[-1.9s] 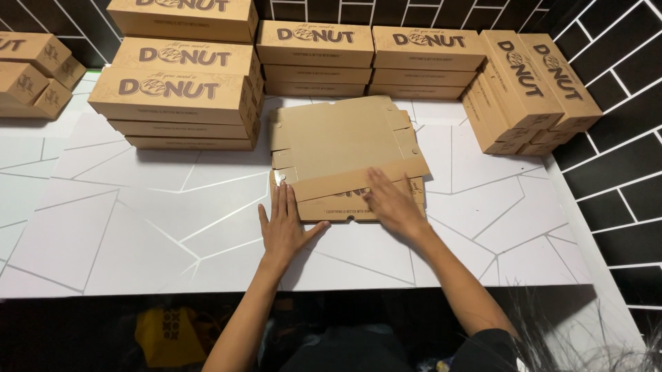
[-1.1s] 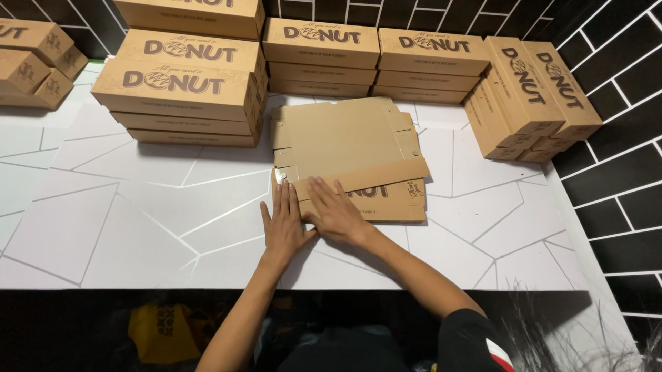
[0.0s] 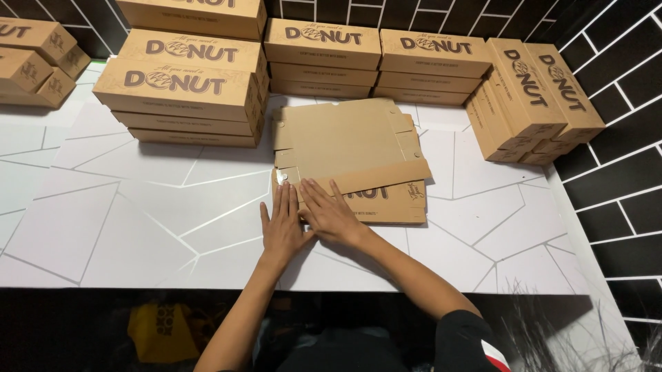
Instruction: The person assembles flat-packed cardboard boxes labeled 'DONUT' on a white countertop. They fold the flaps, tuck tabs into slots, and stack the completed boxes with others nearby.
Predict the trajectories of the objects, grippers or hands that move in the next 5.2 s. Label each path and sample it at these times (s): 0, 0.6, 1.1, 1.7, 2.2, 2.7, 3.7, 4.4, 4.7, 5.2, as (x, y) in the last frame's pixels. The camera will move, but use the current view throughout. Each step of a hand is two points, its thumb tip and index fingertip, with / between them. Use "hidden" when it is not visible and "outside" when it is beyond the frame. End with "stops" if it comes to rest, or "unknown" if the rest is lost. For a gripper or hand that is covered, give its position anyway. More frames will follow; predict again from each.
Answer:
right hand: (298, 213)/(299, 187) (392, 179)/(402, 165) (300, 205)/(303, 183) (387, 179)/(396, 165) (307, 206)/(306, 184) (400, 178)/(407, 165) (403, 179)/(407, 166) (308, 206)/(307, 187) (386, 186)/(388, 169) (329, 197)/(331, 179)

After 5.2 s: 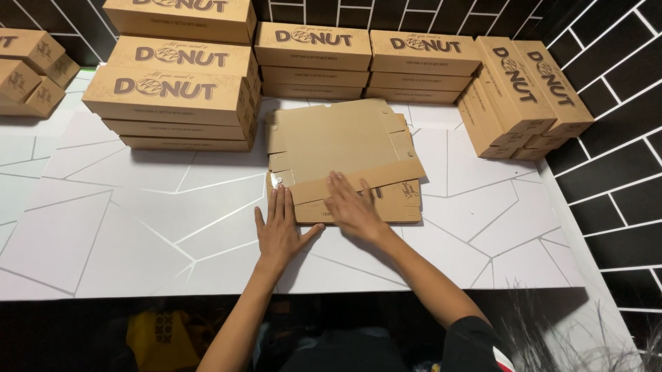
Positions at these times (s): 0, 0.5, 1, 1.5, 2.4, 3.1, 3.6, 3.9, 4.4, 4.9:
right hand: (325, 198)/(326, 180) (360, 187)/(360, 172) (350, 188)/(354, 172) (320, 199)/(320, 181) (295, 210)/(295, 187) (379, 177)/(386, 164) (298, 209)/(296, 189) (371, 183)/(373, 168) (333, 189)/(337, 172) (351, 186)/(350, 171)

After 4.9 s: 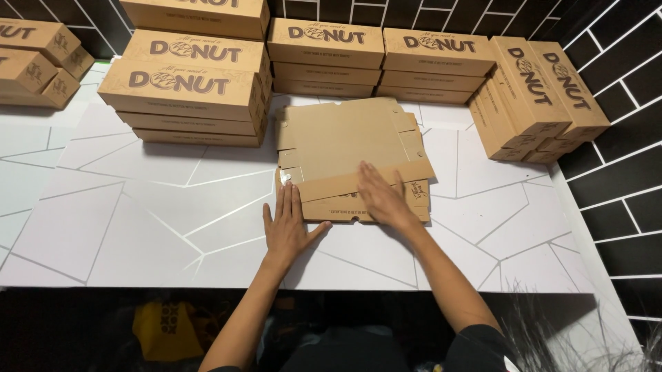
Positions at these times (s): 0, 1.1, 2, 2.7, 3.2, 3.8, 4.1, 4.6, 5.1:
right hand: (360, 184)/(358, 169) (357, 186)/(354, 172) (314, 201)/(312, 183) (364, 182)/(367, 168) (327, 200)/(323, 182) (378, 178)/(381, 165) (310, 205)/(310, 184) (405, 175)/(408, 162) (318, 196)/(319, 178)

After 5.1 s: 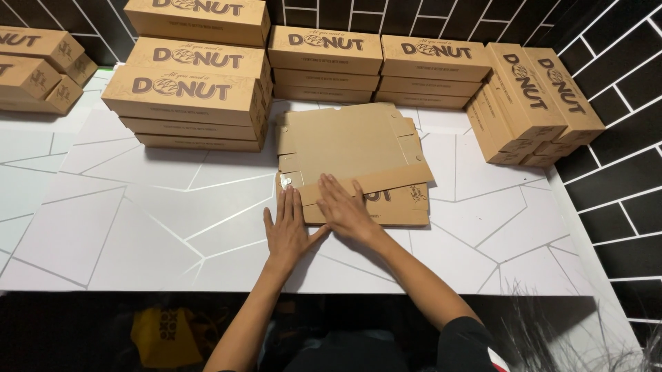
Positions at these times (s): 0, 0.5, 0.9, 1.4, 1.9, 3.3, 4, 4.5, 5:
right hand: (318, 199)/(319, 182) (379, 184)/(380, 169) (368, 185)/(372, 170) (328, 199)/(326, 183) (391, 181)/(398, 168) (319, 204)/(322, 185) (404, 181)/(409, 168) (311, 207)/(310, 187) (392, 183)/(394, 169)

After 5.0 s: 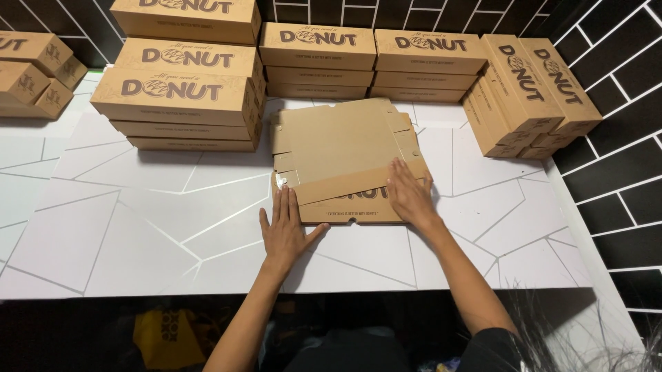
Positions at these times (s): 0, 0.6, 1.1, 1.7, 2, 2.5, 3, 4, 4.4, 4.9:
right hand: (388, 178)/(391, 164) (324, 202)/(326, 180) (384, 184)/(390, 168) (306, 209)/(307, 188) (337, 198)/(337, 179) (381, 185)/(387, 167) (330, 200)/(330, 180) (308, 208)/(309, 186) (402, 180)/(409, 165) (309, 206)/(312, 185)

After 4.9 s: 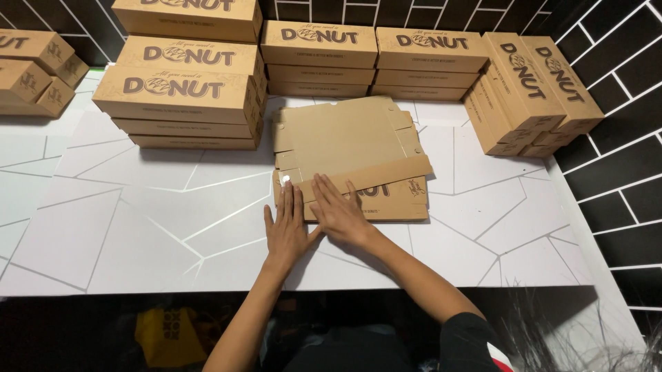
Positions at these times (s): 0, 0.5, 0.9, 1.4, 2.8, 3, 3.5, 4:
right hand: (310, 204)/(312, 183) (390, 178)/(395, 162) (359, 183)/(364, 168) (325, 196)/(325, 178) (388, 177)/(393, 161) (402, 173)/(408, 160) (308, 205)/(309, 184) (399, 176)/(404, 162)

